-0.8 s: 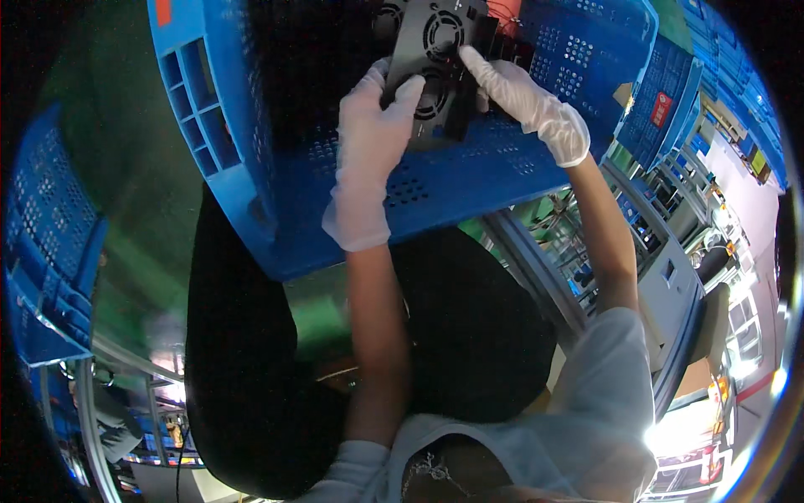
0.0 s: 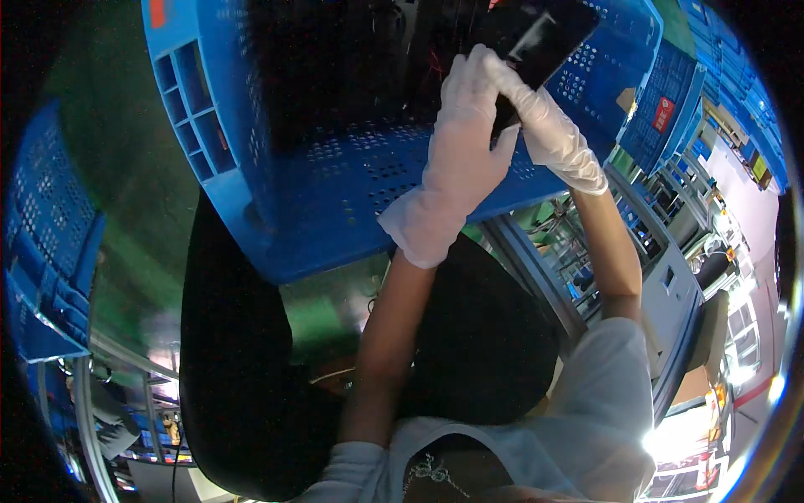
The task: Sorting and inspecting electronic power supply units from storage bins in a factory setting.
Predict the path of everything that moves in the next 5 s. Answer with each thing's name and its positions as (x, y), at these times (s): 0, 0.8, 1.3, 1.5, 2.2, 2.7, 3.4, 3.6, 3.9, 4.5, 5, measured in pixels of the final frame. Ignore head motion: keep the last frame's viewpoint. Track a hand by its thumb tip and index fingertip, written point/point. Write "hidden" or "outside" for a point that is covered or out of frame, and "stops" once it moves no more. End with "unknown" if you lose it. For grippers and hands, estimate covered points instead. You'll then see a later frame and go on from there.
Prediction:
black metal panel with fan grilles: (534, 53) (527, 29) (533, 43) (503, 50) (497, 50) (515, 50) (518, 45) (500, 49) (499, 51) hidden hidden
left hand: (511, 124)/(484, 54) (464, 88)/(442, 49) (489, 84)/(468, 41) (453, 88)/(431, 50) (431, 85)/(413, 54) (447, 83)/(432, 54) (458, 78)/(444, 50) (442, 82)/(427, 55) (441, 87)/(426, 60) (436, 78)/(421, 53) (428, 80)/(413, 56)
right hand: (489, 110)/(478, 53) (525, 32)/(527, 11) (518, 9)/(523, 4) (495, 4)/(502, 14) (498, 5)/(498, 17) (510, 5)/(518, 18) (507, 1)/(517, 10) (496, 3)/(503, 11) outside/(502, 8) outside/(520, 3) (501, 3)/(486, 3)

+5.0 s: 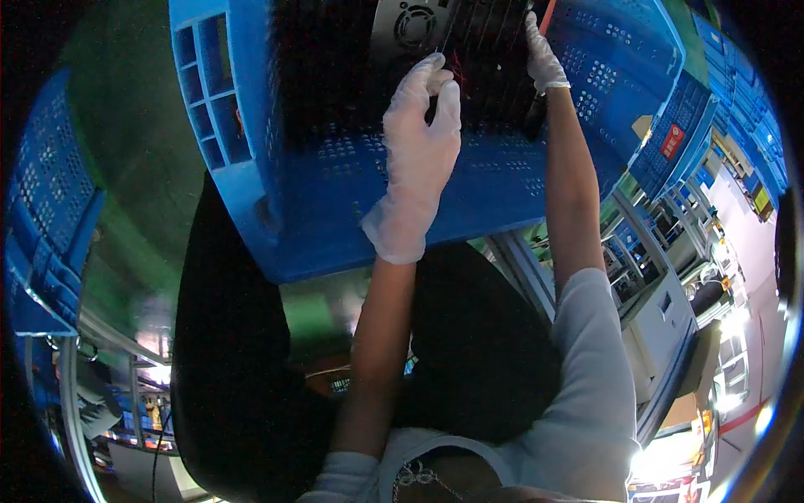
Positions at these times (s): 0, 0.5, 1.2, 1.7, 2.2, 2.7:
black metal panel with fan grilles: (407, 38) (407, 38) (428, 62) (492, 35) (603, 43) (569, 22)
left hand: (453, 85)/(439, 59) (395, 66)/(373, 38) (409, 62)/(380, 40) (479, 91)/(482, 55) (488, 84)/(494, 58) (473, 79)/(481, 56)
right hand: (527, 15)/(511, 13) (558, 13)/(567, 6) (486, 73)/(478, 44) (503, 80)/(469, 74) (611, 70)/(619, 37) (582, 49)/(566, 17)

